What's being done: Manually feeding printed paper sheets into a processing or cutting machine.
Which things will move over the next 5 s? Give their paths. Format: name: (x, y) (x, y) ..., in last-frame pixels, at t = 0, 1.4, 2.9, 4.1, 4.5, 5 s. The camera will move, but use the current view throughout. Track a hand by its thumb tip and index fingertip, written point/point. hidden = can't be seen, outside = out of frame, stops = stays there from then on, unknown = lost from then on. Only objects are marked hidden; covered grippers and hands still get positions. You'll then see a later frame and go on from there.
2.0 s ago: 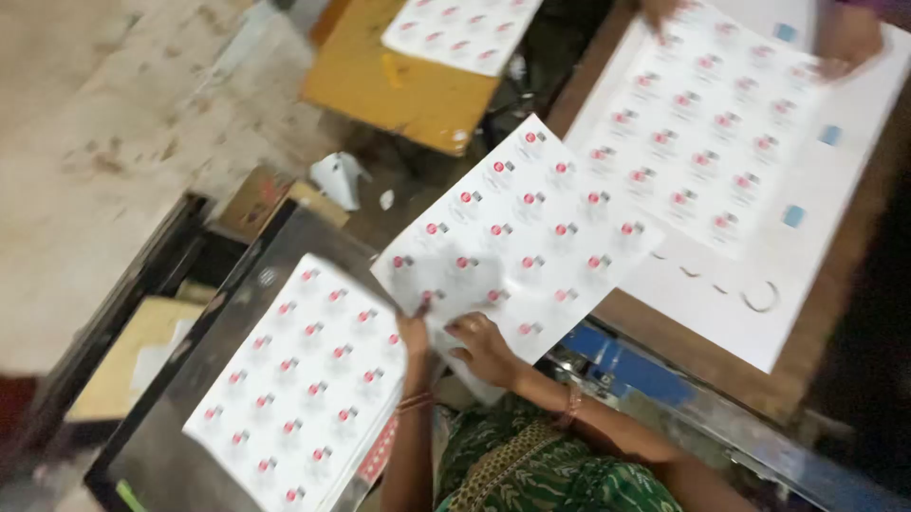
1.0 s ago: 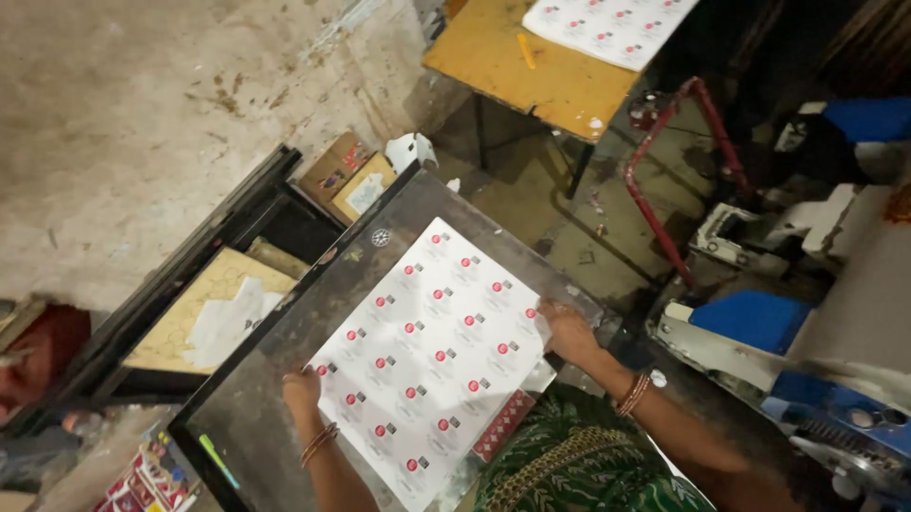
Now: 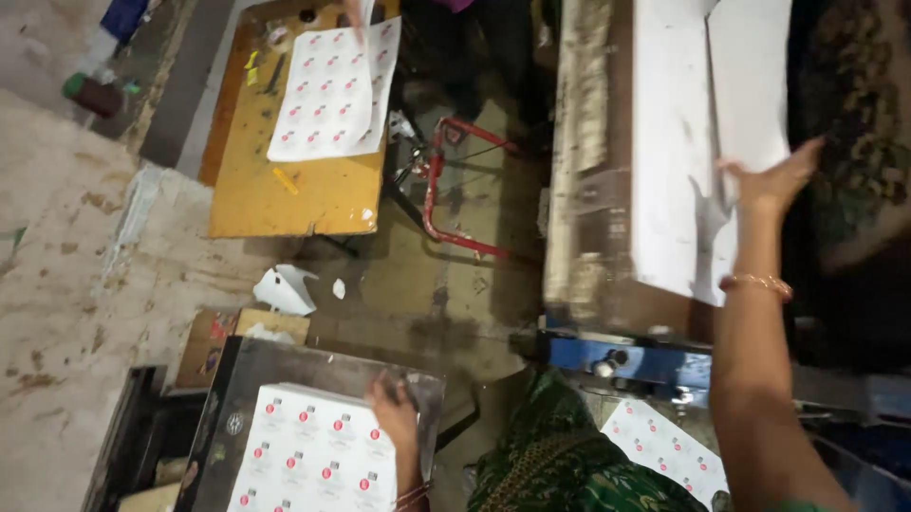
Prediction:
white sheet with red logos: (750, 100) outside outside hidden hidden hidden
white sheet with red logos: hidden hidden (472, 262) (349, 487) (316, 488) (316, 488)
left hand: (397, 384)/(382, 375) outside (409, 344)/(414, 350) outside (337, 462)/(321, 456) (377, 415)/(363, 404)
right hand: (725, 153)/(820, 139) (415, 443)/(398, 401) (426, 403)/(411, 368) (363, 484)/(349, 442) outside (694, 191)/(749, 176)

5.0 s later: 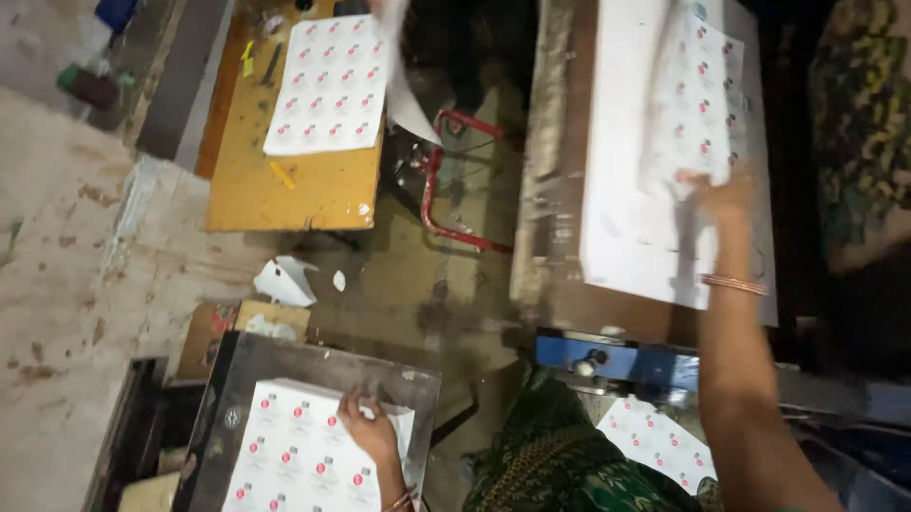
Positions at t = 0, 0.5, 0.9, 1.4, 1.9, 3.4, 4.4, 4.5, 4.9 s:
white sheet with red logos: (697, 100) (404, 335) outside (323, 508) (300, 511) hidden hidden hidden hidden
white sheet with red logos: (403, 78) (403, 78) hidden hidden hidden outside (312, 472) stops
left hand: (374, 398)/(360, 387) (357, 430)/(351, 425) outside outside (364, 436)/(346, 424) outside (370, 424)/(351, 410) (389, 404)/(372, 392) (406, 375)/(392, 363)
right hand: (696, 176)/(754, 161) (417, 440)/(403, 422) (391, 491)/(371, 466) (414, 447)/(400, 405) (497, 398)/(495, 389) (387, 491)/(362, 462) (490, 390)/(494, 386) (531, 341)/(536, 345) (697, 187)/(804, 150)

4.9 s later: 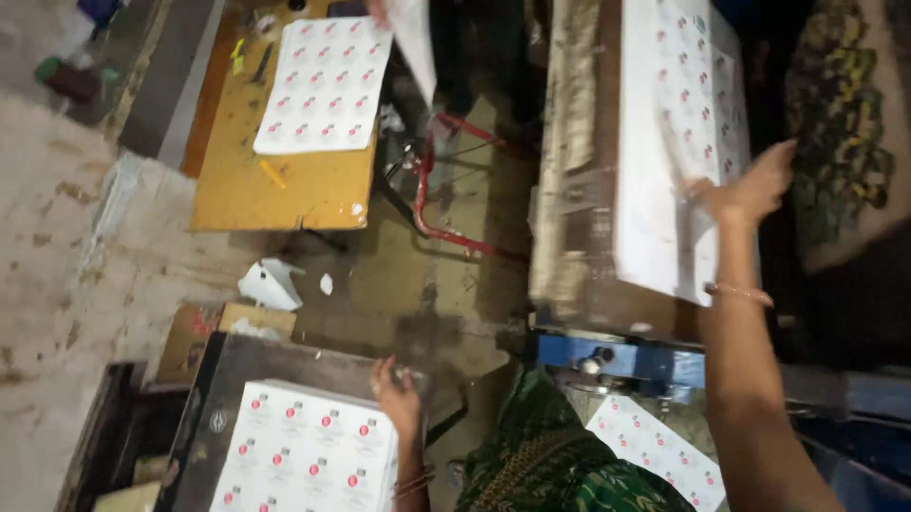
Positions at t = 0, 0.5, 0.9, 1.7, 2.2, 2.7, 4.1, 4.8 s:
white sheet with red logos: (700, 107) (428, 313) outside (296, 493) (296, 493) (296, 493) (296, 493) hidden
white sheet with red logos: (413, 50) hidden hidden hidden hidden (612, 134) (409, 337) outside
left hand: (404, 371)/(390, 359) (361, 399)/(363, 401) outside outside (351, 376)/(335, 370) (415, 368)/(403, 357) (388, 449)/(354, 424) outside
right hand: (692, 182)/(794, 146) (399, 448)/(375, 429) (380, 481)/(366, 469) (423, 435)/(407, 402) (658, 299)/(647, 299) (567, 213)/(563, 204) (440, 324)/(452, 275) outside/(246, 478)

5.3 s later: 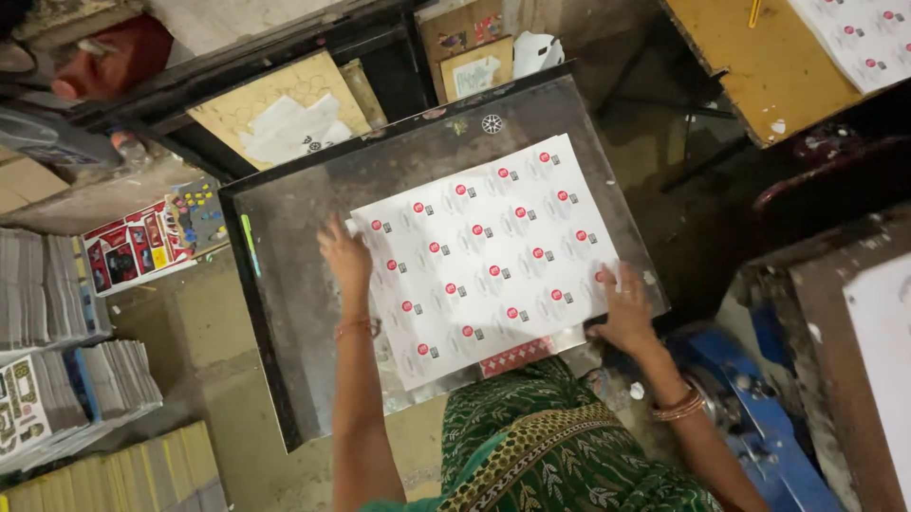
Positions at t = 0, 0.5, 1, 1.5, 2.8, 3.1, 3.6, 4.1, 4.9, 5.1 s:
white sheet with red logos: hidden hidden hidden hidden (634, 239) (465, 244) (487, 249) (478, 253) stops
white sheet with red logos: hidden hidden hidden outside hidden hidden hidden hidden outside (757, 248)
left hand: (358, 236)/(335, 217) (396, 212)/(382, 193) (630, 263)/(643, 274) (765, 290)/(769, 298) (513, 248)/(504, 257) (360, 251)/(350, 243) (389, 205)/(375, 198) (527, 228)/(522, 208) (708, 304)/(702, 279) (593, 247)/(588, 246)
right hand: (590, 332)/(605, 266) (605, 306)/(631, 268) (579, 351)/(608, 296) outside (628, 327)/(627, 291) (561, 320)/(556, 286) (591, 311)/(609, 266) (687, 354)/(706, 334) (766, 310)/(804, 296) (669, 326)/(678, 295)

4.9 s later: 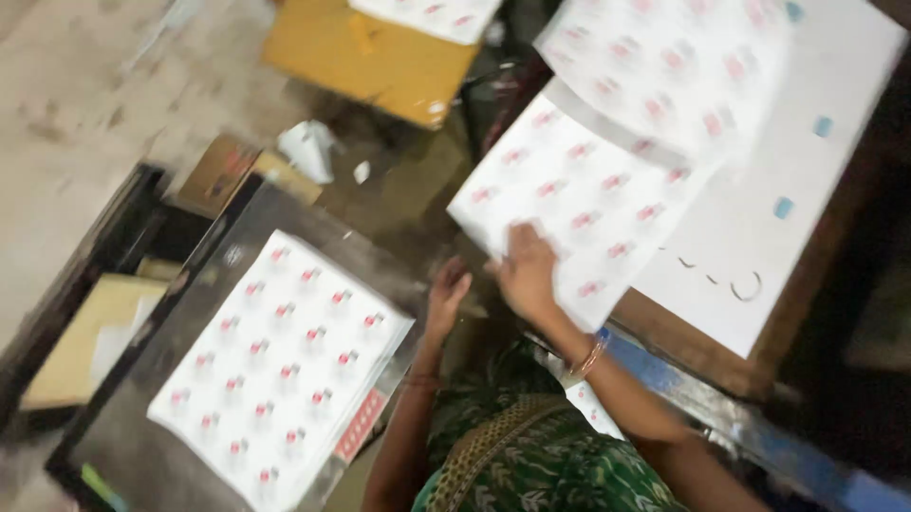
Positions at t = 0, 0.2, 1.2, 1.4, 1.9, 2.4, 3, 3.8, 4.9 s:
white sheet with red logos: (576, 206) (452, 220) (299, 333) (279, 342) (279, 342) (279, 342) hidden hidden hidden
white sheet with red logos: (662, 71) (662, 71) hidden hidden hidden (721, 149) (329, 320) (341, 345) (273, 374)
white sheet with red logos: hidden hidden hidden hidden outside outside hidden hidden (627, 192)
left hand: (466, 279)/(457, 260) (375, 289)/(378, 289) (217, 359)/(193, 359) (196, 370)/(169, 376) (401, 276)/(389, 261) (446, 269)/(436, 263) (233, 397)/(231, 393) (190, 386)/(188, 386) (464, 278)/(453, 260)
right hand: (487, 263)/(510, 230) (425, 330)/(413, 302) (415, 325)/(412, 284) (416, 321)/(412, 285) (639, 280)/(634, 285) (626, 184)/(673, 171) (390, 340)/(382, 323) (402, 344)/(403, 299) (530, 217)/(569, 194)

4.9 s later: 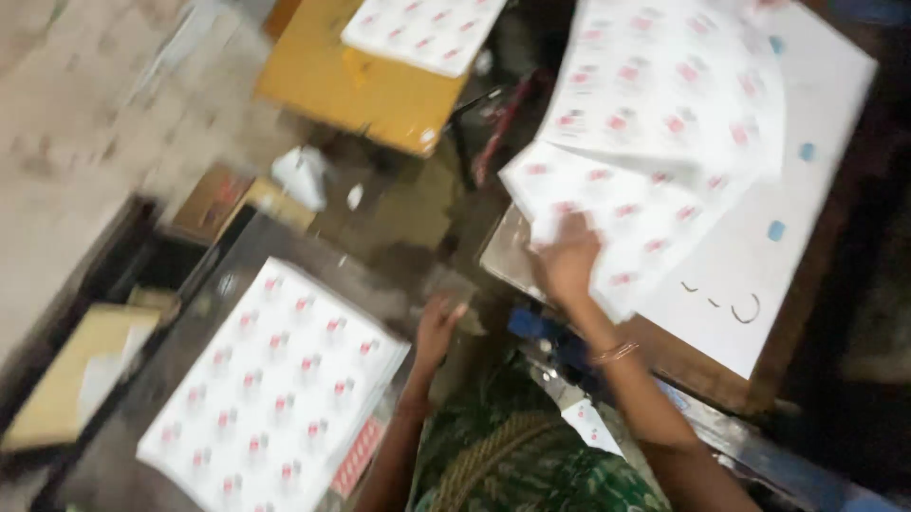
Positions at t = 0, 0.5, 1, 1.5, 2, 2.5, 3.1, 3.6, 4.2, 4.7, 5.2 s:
white sheet with red logos: (619, 220) (296, 349) (264, 388) (275, 385) (275, 385) (275, 385) hidden hidden hidden hidden hidden
white sheet with red logos: (666, 85) hidden hidden hidden hidden (652, 200) (265, 359) (278, 396) stops
white sheet with red logos: (424, 31) (424, 31) (424, 31) (424, 31) (424, 31) (424, 31) (424, 31) (424, 31) (424, 31) (424, 31) (480, 255)
left hand: (462, 308)/(449, 291) (239, 413)/(231, 408) (183, 432)/(146, 443) (202, 411)/(185, 414) (381, 313)/(366, 295) (451, 307)/(446, 293) (193, 420)/(192, 414) (172, 434)/(146, 429) (265, 379)/(251, 371) (367, 334)/(359, 321) (394, 315)/(387, 309)
right hand: (525, 247)/(562, 223) (388, 358)/(377, 347) (411, 372)/(374, 314) (416, 363)/(407, 331) (799, 315)/(780, 328) (591, 220)/(609, 209) (372, 378)/(362, 360) (399, 370)/(386, 322) outside (833, 215)/(884, 220) (433, 374)/(429, 349)

